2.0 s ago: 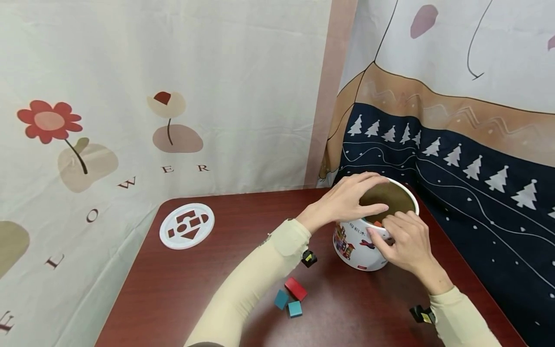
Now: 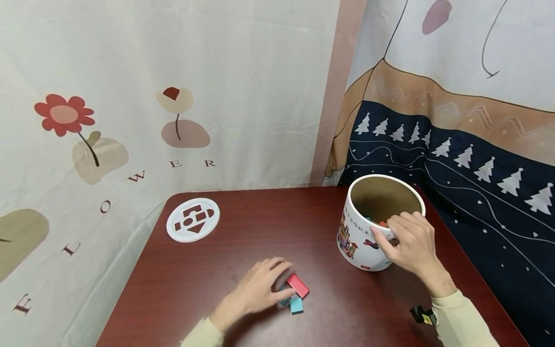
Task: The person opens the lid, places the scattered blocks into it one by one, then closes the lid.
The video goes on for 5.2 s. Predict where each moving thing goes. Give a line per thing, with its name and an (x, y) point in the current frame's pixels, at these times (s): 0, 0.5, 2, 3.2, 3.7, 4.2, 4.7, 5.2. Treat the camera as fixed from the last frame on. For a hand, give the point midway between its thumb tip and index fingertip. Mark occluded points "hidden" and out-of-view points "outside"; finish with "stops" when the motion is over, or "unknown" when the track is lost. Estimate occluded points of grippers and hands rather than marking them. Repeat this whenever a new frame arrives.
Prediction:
dark teal square block: (284, 295) (281, 291) (280, 254) (351, 189) (378, 189) (381, 192) hidden hidden
left hand: (286, 280) (280, 291) (277, 255) (351, 190) (378, 192) (381, 192) (383, 192) (349, 192)

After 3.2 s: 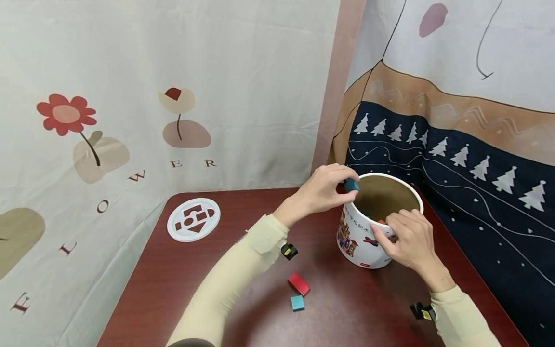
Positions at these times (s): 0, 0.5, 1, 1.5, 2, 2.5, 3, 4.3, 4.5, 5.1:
dark teal square block: (351, 186) (378, 187) (380, 190) hidden hidden hidden hidden hidden hidden hidden
red rectangular block: (298, 283) (298, 283) (298, 283) (298, 283) (298, 283) (298, 283) (298, 283) (297, 284) (296, 279) (308, 232)
left hand: (351, 188) (378, 190) (380, 191) (382, 190) (349, 190) (313, 218) (298, 256) (290, 286) (289, 281) (300, 235)

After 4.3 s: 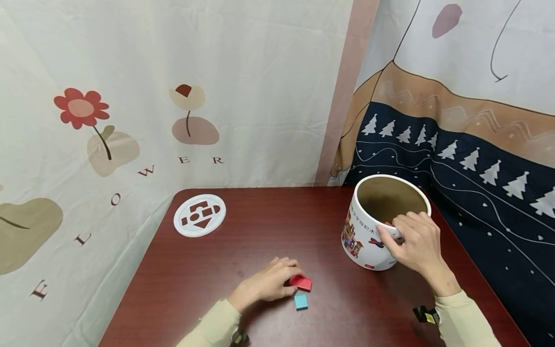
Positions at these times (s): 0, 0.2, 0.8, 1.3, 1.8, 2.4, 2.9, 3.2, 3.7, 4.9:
red rectangular block: (301, 282) (300, 277) (313, 231) (340, 196) (378, 184) (376, 212) hidden hidden hidden hidden
left hand: (294, 285) (293, 279) (305, 234) (333, 199) (371, 186) (384, 186) (370, 193) (351, 200) (322, 227) (301, 304)

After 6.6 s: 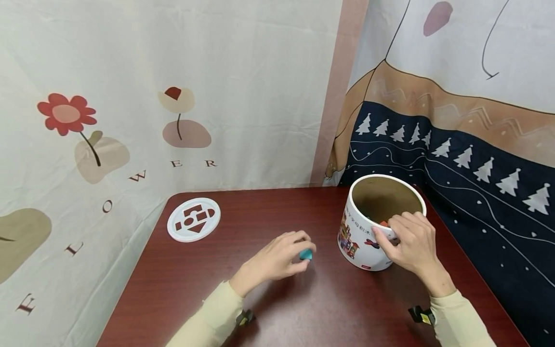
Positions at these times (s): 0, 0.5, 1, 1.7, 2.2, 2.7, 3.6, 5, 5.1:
light teal square block: (306, 254) (327, 218) (361, 194) (386, 201) hidden hidden hidden hidden hidden
white shape-sorter lid: (193, 220) (193, 220) (193, 220) (193, 220) (193, 220) (193, 220) (193, 220) (203, 211) (211, 204)
left hand: (304, 257) (326, 220) (363, 197) (389, 197) (386, 192) (322, 183) (212, 217) (207, 224) (214, 218)

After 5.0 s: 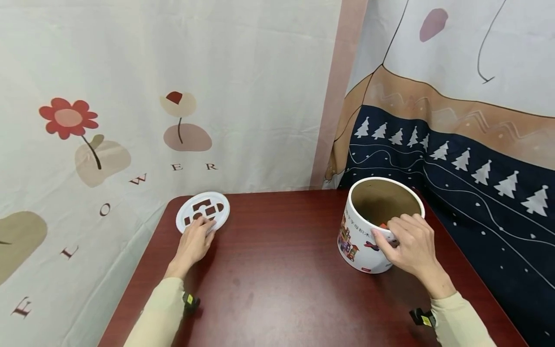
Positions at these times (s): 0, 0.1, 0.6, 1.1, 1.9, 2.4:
white shape-sorter lid: (203, 213) (211, 206) (270, 175) (331, 172) (390, 200) hidden
left hand: (207, 227) (214, 221) (268, 197) (325, 198) (380, 223) unknown
right hand: (376, 236) (376, 235) (375, 235) (382, 230) (416, 196) unknown

